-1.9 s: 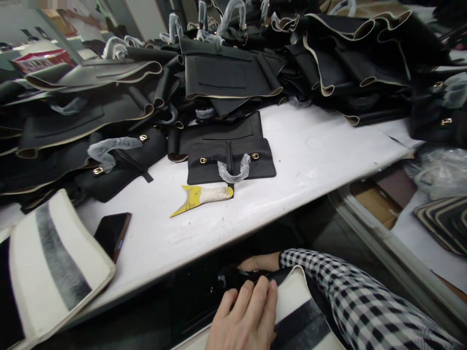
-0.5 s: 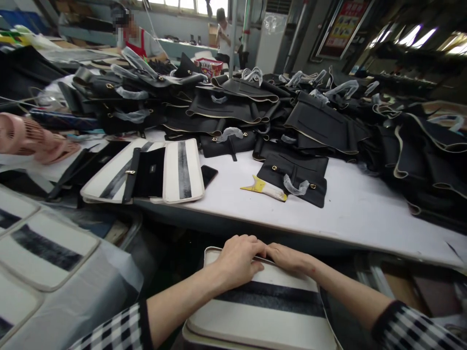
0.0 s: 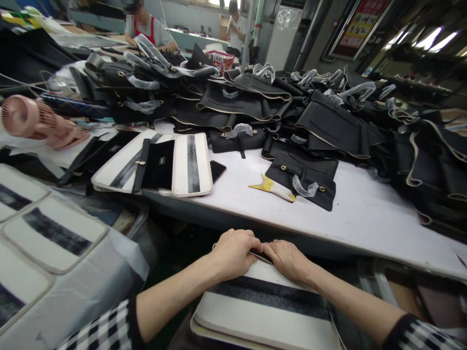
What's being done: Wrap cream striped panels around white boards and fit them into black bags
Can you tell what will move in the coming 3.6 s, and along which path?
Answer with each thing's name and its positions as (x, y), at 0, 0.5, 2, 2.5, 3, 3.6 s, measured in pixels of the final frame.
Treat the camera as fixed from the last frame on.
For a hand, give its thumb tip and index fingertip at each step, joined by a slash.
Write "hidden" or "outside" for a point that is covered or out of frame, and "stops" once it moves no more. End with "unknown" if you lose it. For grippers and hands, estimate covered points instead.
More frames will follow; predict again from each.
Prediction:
black bag with cream striped panel: (263, 299) (260, 294) hidden hidden (271, 293) (271, 294)
left hand: (253, 257)/(262, 258) (234, 252)/(238, 248) unknown
right hand: (262, 248)/(260, 258) (249, 244)/(244, 245) (231, 255)/(218, 249) unknown

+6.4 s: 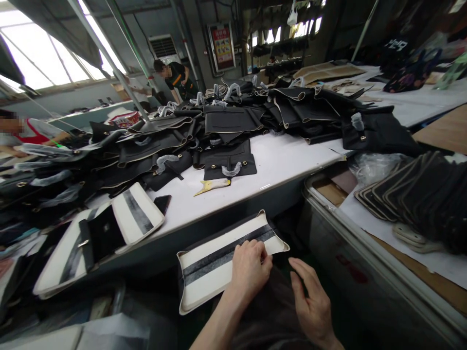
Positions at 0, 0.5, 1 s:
left hand: (268, 256)/(265, 261) (264, 260)/(261, 258) (238, 273)/(237, 279)
right hand: (291, 272)/(287, 258) (275, 277)/(269, 258) (259, 277)/(256, 259)

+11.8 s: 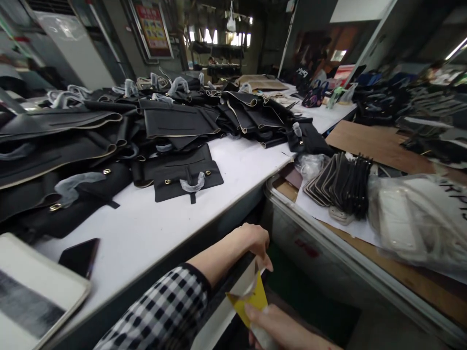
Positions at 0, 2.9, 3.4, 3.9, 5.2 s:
black bag with cream striped panel: (225, 319) (226, 281) (229, 274) (225, 287) (228, 282)
yellow scraper with wrapped handle: (255, 313) (234, 226) (251, 224) (268, 223) (246, 220)
left hand: (272, 273)/(264, 253) (238, 229)/(242, 230) (237, 230)/(233, 246) (239, 233)/(239, 239) (240, 232)/(237, 239)
right hand: (249, 304)/(251, 346) (247, 233)/(240, 242) unknown

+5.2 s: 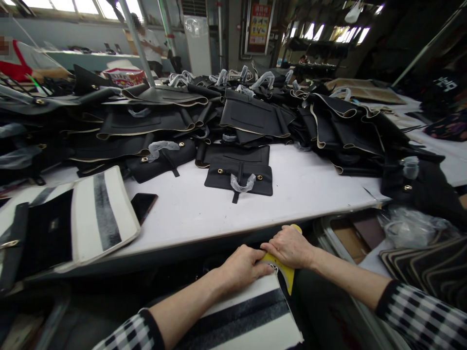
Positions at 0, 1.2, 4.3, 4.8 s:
black bag with cream striped panel: (239, 321) (263, 287) (185, 332) (171, 342)
yellow scraper with wrapped handle: (285, 257) (290, 283) (146, 287) (148, 284)
left hand: (273, 270)/(266, 273) (284, 268)/(271, 281) (114, 302)/(136, 290) (131, 330)/(137, 323)
right hand: (263, 245)/(276, 253) (273, 261)/(277, 270) (106, 321)/(140, 294) (108, 322)/(143, 292)

